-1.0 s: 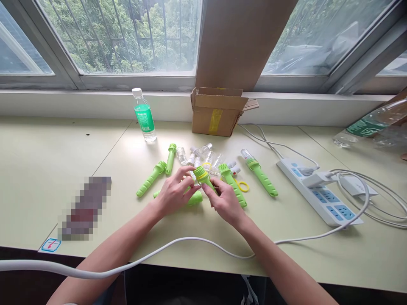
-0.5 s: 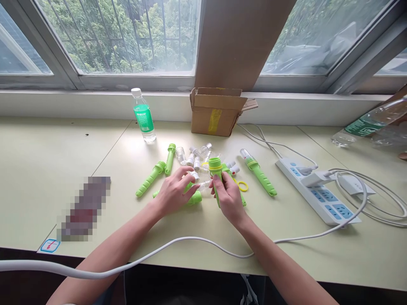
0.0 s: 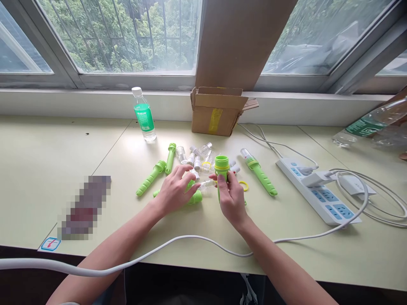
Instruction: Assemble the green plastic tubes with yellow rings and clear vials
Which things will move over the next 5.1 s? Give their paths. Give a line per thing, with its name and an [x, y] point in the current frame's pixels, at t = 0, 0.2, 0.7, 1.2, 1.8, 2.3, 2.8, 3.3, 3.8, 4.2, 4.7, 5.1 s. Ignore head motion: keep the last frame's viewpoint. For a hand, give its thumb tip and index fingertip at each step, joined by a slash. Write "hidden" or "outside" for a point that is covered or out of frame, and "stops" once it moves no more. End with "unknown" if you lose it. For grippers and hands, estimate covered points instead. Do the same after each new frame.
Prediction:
green plastic tube with yellow ring: [222, 177] [216, 178] [215, 178] [215, 177] [221, 178] [216, 181] [211, 185] [210, 182] [210, 181] [208, 183] [206, 184] [205, 187]
small white vial insert: [195, 174] [193, 175] [196, 174] [198, 173] [202, 170] [202, 177] [198, 184] [189, 177] [185, 181] [180, 181] [177, 180] [176, 181]
left hand: [198, 185]/[195, 182] [202, 190]/[199, 182] [202, 194]/[204, 181] [202, 193]/[203, 181] [202, 193]/[207, 178] [196, 187]/[209, 183] [196, 185]/[205, 177] [193, 182]/[192, 172] [195, 185]/[188, 177] [188, 180]/[184, 178] [181, 174]/[177, 175] [180, 173]/[176, 172]
right hand: [220, 176]/[213, 178] [214, 179]/[209, 181] [213, 179]/[207, 179] [213, 179]/[208, 183] [219, 176]/[212, 176] [216, 176]/[209, 180] [210, 185]/[203, 183] [206, 189]/[203, 183] [206, 187]/[203, 182] [205, 189]/[201, 179] [204, 190]/[200, 180] [202, 192]/[198, 182]

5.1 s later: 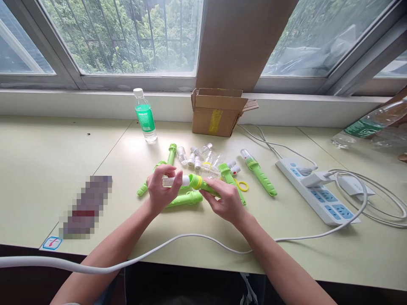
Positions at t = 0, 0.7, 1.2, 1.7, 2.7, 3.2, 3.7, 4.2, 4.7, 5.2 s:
green plastic tube with yellow ring: [205, 186] [203, 190] [203, 191] [203, 189] [207, 186] [206, 188] [205, 189] [214, 182] stops
small white vial insert: [177, 180] [178, 182] [179, 185] [179, 180] [184, 173] [185, 173] [182, 176] [200, 164] stops
green plastic tube: [183, 200] [183, 200] [183, 200] [183, 200] [183, 200] [183, 200] [183, 200] [183, 200] [177, 200] [172, 198]
left hand: [181, 173]/[177, 172] [173, 170]/[173, 172] [180, 172]/[180, 174] [187, 176]/[182, 166] [194, 177]/[182, 164] [195, 176]/[181, 163] [192, 178]/[184, 165] [202, 187]/[201, 182] [202, 197]/[204, 190] [199, 192]/[202, 189]
right hand: [202, 191]/[198, 182] [200, 195]/[196, 184] [198, 196]/[195, 186] [200, 195]/[203, 187] [204, 190]/[203, 184] [203, 193]/[203, 186] [202, 195]/[201, 189] [209, 186]/[210, 178] stops

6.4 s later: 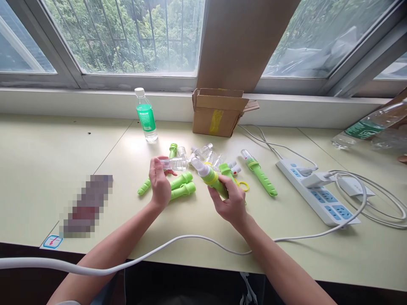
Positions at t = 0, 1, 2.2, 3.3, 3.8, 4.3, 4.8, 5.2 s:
green plastic tube with yellow ring: [218, 185] [211, 185] [207, 187] stops
small white vial insert: [200, 166] [190, 169] [184, 174] stops
clear plastic vial cap: [174, 164] [169, 162] [179, 172] stops
left hand: [157, 159]/[168, 160] [153, 159]/[161, 158] [185, 168]/[180, 165] stops
right hand: [212, 188]/[214, 180] [206, 189]/[206, 181] [203, 190]/[203, 186] [201, 192]/[200, 182] [202, 191]/[199, 185] [201, 193]/[203, 187] [201, 194]/[203, 185] [202, 191]/[202, 187]

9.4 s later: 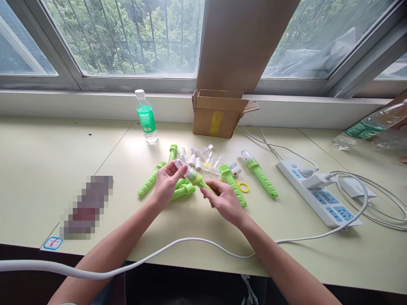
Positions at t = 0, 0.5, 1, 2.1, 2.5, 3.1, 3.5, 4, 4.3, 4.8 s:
green plastic tube with yellow ring: [208, 188] [209, 188] [210, 186] [207, 189] [207, 191] [210, 199] [208, 188] [207, 191] [205, 197] [209, 201]
left hand: [187, 167]/[188, 164] [186, 167]/[187, 165] [188, 168]/[188, 167] [189, 167]/[190, 167] [189, 167]/[189, 168] [188, 169]/[189, 166] [188, 169]/[191, 170] stops
right hand: [201, 188]/[200, 190] [201, 189]/[198, 188] [203, 188]/[201, 182] [200, 190]/[197, 187] [199, 190]/[201, 198] [205, 188]/[202, 200] [201, 188]/[201, 197] [199, 191]/[200, 198] [198, 192]/[206, 205] [202, 191]/[200, 202]

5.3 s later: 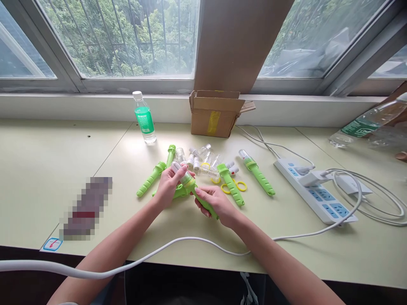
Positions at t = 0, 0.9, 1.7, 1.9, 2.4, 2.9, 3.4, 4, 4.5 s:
green plastic tube with yellow ring: [202, 199] [204, 198] [203, 196] [207, 200] [203, 189] [204, 192] [207, 201] [206, 191] [206, 191]

